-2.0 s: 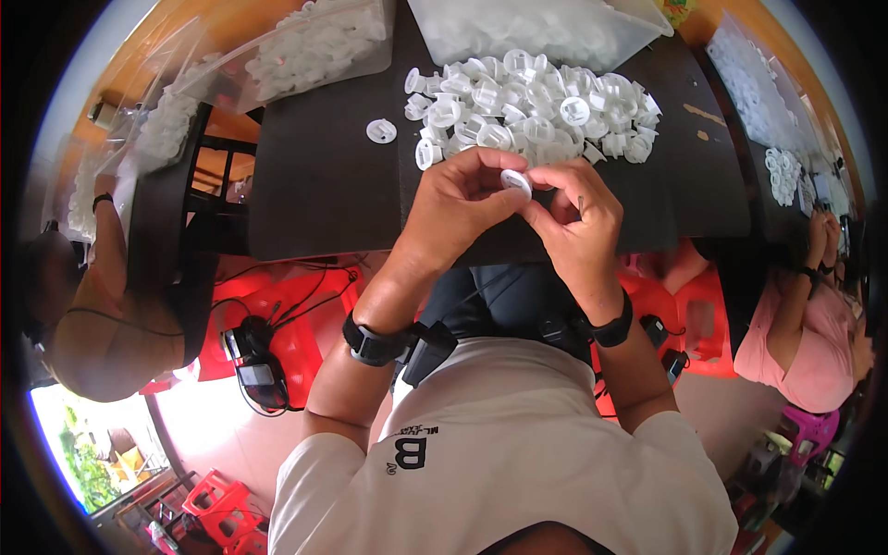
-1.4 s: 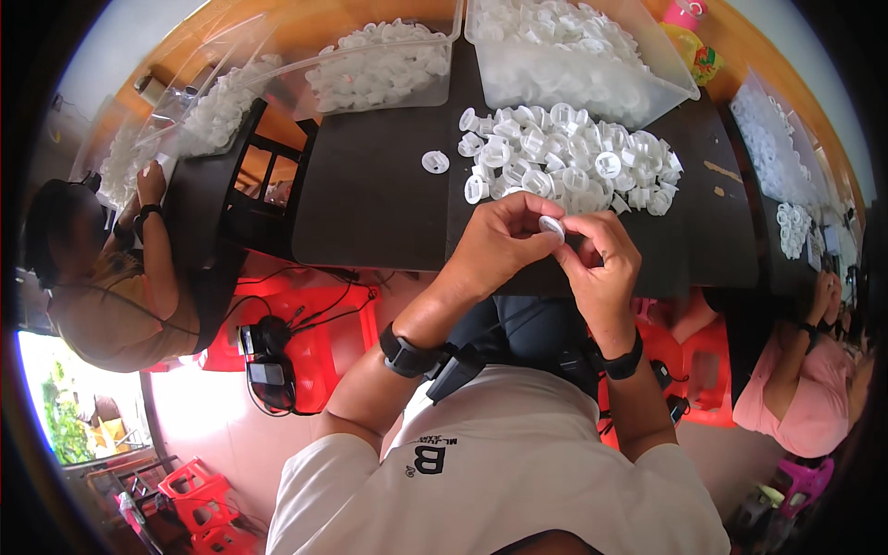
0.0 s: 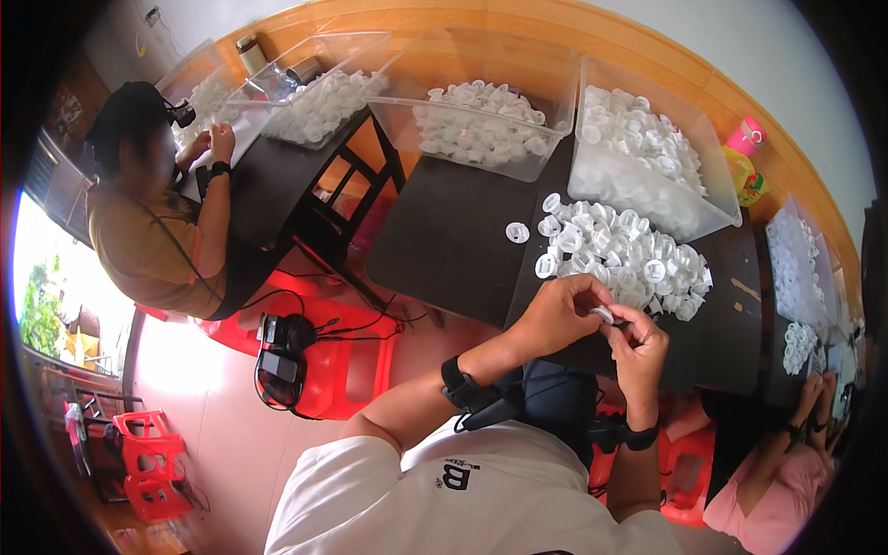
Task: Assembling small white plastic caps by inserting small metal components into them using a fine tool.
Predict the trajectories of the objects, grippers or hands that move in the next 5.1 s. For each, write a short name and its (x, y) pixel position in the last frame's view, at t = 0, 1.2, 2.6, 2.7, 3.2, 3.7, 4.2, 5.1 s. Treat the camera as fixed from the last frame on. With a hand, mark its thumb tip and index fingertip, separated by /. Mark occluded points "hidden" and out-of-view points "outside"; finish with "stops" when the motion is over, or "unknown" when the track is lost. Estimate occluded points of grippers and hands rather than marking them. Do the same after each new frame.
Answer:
small white plastic cap: (604, 314) (586, 290) stops
small blue-handled screwdriver: hidden (638, 303) (602, 297) (602, 295) (602, 292) (599, 293) (600, 293) hidden
left hand: (600, 317)/(605, 301) (588, 301)/(591, 281) stops
right hand: (603, 326)/(610, 308) (631, 316)/(632, 292) (618, 332)/(611, 295) stops

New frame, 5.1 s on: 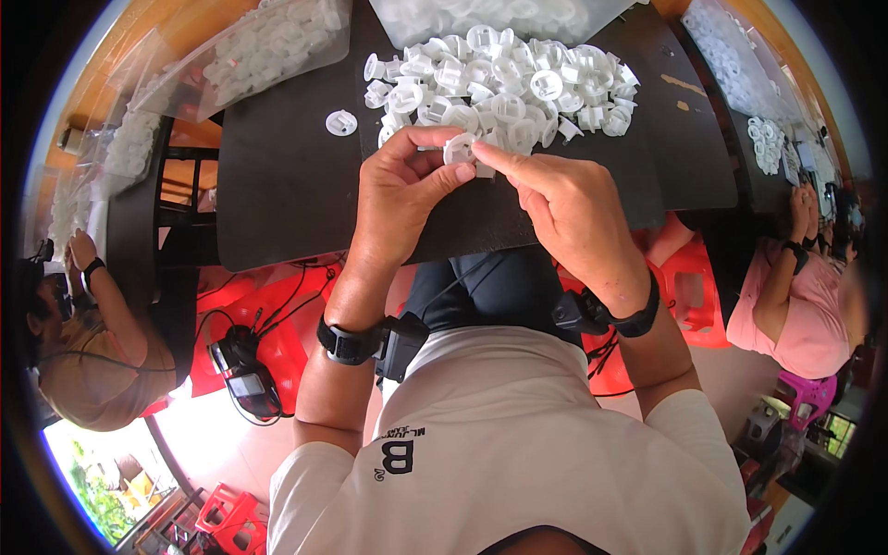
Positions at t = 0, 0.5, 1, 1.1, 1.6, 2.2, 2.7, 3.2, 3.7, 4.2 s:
small blue-handled screwdriver: hidden hidden hidden hidden (505, 119) (513, 139) (481, 141) hidden hidden hidden
right hand: (526, 179)/(482, 139) (527, 177)/(485, 146) (525, 183)/(490, 152) (529, 177)/(490, 149) (474, 147)/(475, 141) (522, 154)/(503, 124) (529, 182)/(492, 141) (532, 184)/(484, 144) (518, 188)/(481, 147) (524, 188)/(476, 149)

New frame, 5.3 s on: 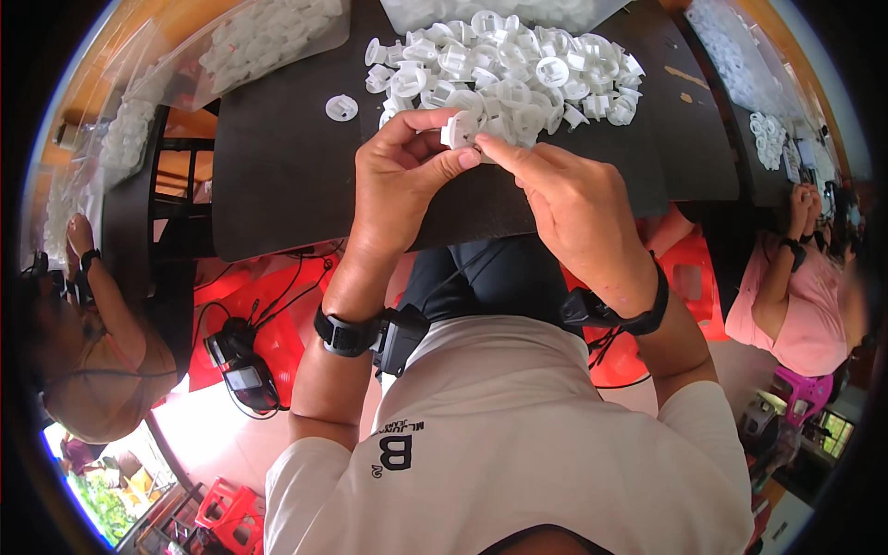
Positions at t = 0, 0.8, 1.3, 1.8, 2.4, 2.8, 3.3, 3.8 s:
right hand: (530, 175)/(484, 137) (530, 172)/(479, 131) (527, 173)/(478, 134) (530, 170)/(481, 133) (541, 164)/(500, 130) (550, 167)/(511, 129) (545, 171)/(501, 128) (542, 169)/(497, 130)

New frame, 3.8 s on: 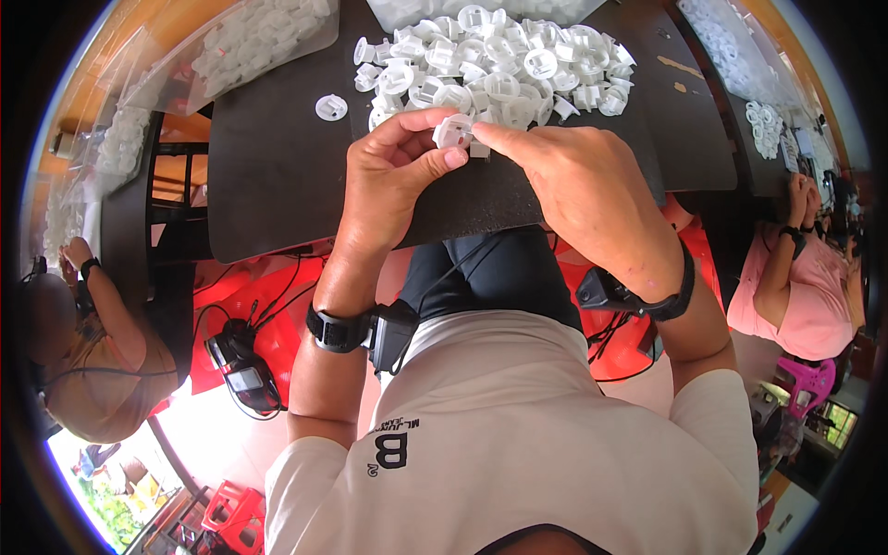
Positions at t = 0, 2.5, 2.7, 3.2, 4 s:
small white plastic cap: (454, 133) (465, 123) (482, 124) (487, 129) (488, 131)
small blue-handled screwdriver: (470, 129) hidden (531, 112) (542, 121) (535, 126)
left hand: (462, 154)/(453, 115) (460, 127)/(456, 111) (476, 126)/(475, 116) (485, 136)/(480, 115) (486, 134)/(480, 115)
right hand: (533, 160)/(486, 122) (518, 145)/(514, 101) (497, 144)/(498, 97) (502, 144)/(500, 104) (504, 150)/(506, 115)

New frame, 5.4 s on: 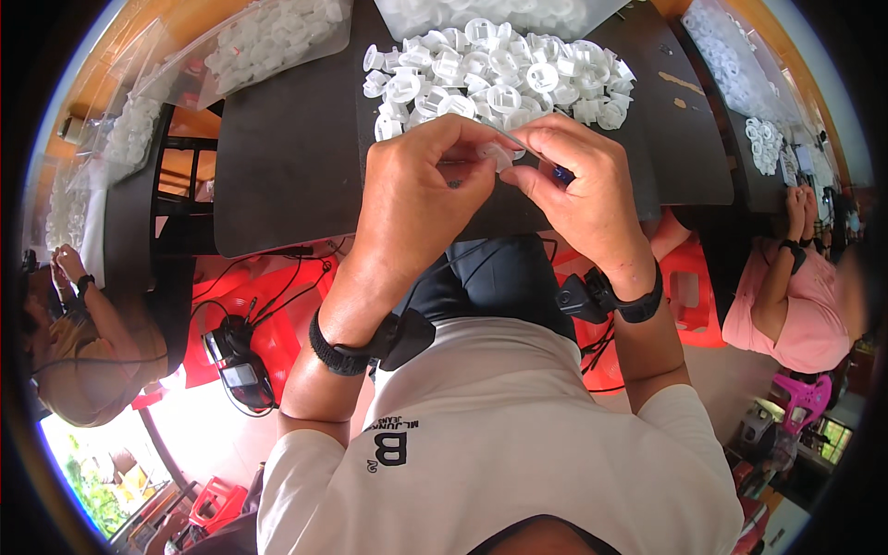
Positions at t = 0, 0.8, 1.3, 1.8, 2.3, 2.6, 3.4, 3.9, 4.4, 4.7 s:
small white plastic cap: (495, 157) (493, 155) (493, 136) (483, 146) (482, 147) (484, 147) (497, 127) (457, 141) (451, 150) (450, 156)
small blue-handled screwdriver: (537, 157) (528, 157) (554, 135) (545, 150) (551, 167) (557, 170) (573, 129) (547, 140) (539, 123) (532, 115)
left hand: (485, 156)/(496, 141) (480, 151)/(481, 143) (491, 149)/(490, 121) (491, 156)/(488, 126) (487, 157)/(487, 130) (490, 156)/(490, 128) (496, 148)/(494, 111) (463, 160)/(457, 122) (456, 169)/(450, 134) (455, 175)/(448, 140)
right hand: (514, 176)/(513, 142) (504, 174)/(505, 141) (495, 162)/(507, 129) (493, 165)/(501, 133) (497, 165)/(500, 136) (499, 165)/(504, 135) (500, 151)/(503, 130) (506, 152)/(525, 85) (543, 127)/(511, 106) (539, 132)/(505, 110)

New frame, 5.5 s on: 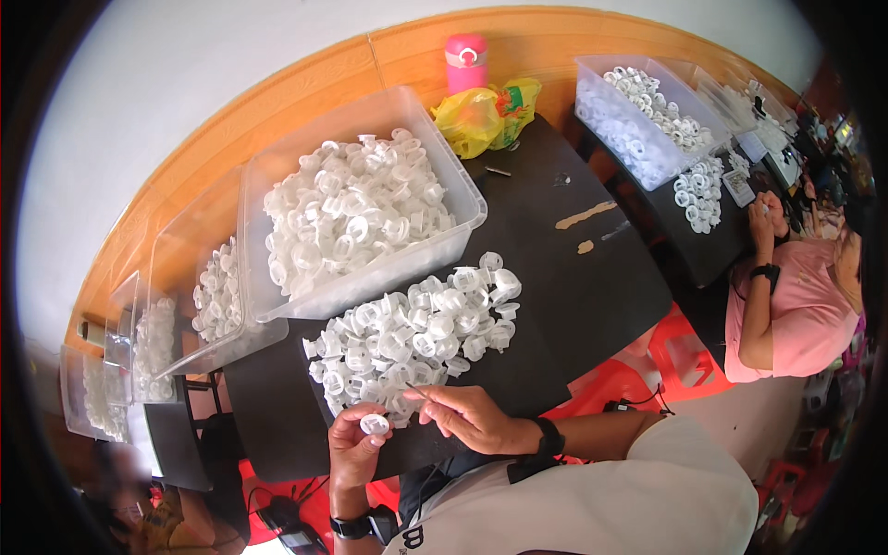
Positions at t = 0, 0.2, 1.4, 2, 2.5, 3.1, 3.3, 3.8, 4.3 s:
small white plastic cap: (375, 425) (372, 426) (384, 423) (390, 423) (379, 410) (382, 410) (384, 409) (386, 410) hidden
small blue-handled screwdriver: (420, 395) (417, 397) (432, 378) (427, 379) (394, 411) stops
left hand: (383, 441)/(368, 413) (381, 439)/(369, 414) (389, 435)/(382, 408) (393, 434)/(385, 409) (385, 423)/(376, 400) stops
right hand: (430, 409)/(406, 391) (428, 407)/(406, 390) (436, 390)/(420, 362) (433, 389)/(412, 364) (430, 420)/(393, 408) (438, 417)/(394, 409) (432, 424)/(393, 411) (436, 418)/(391, 410) (431, 425)/(392, 412)

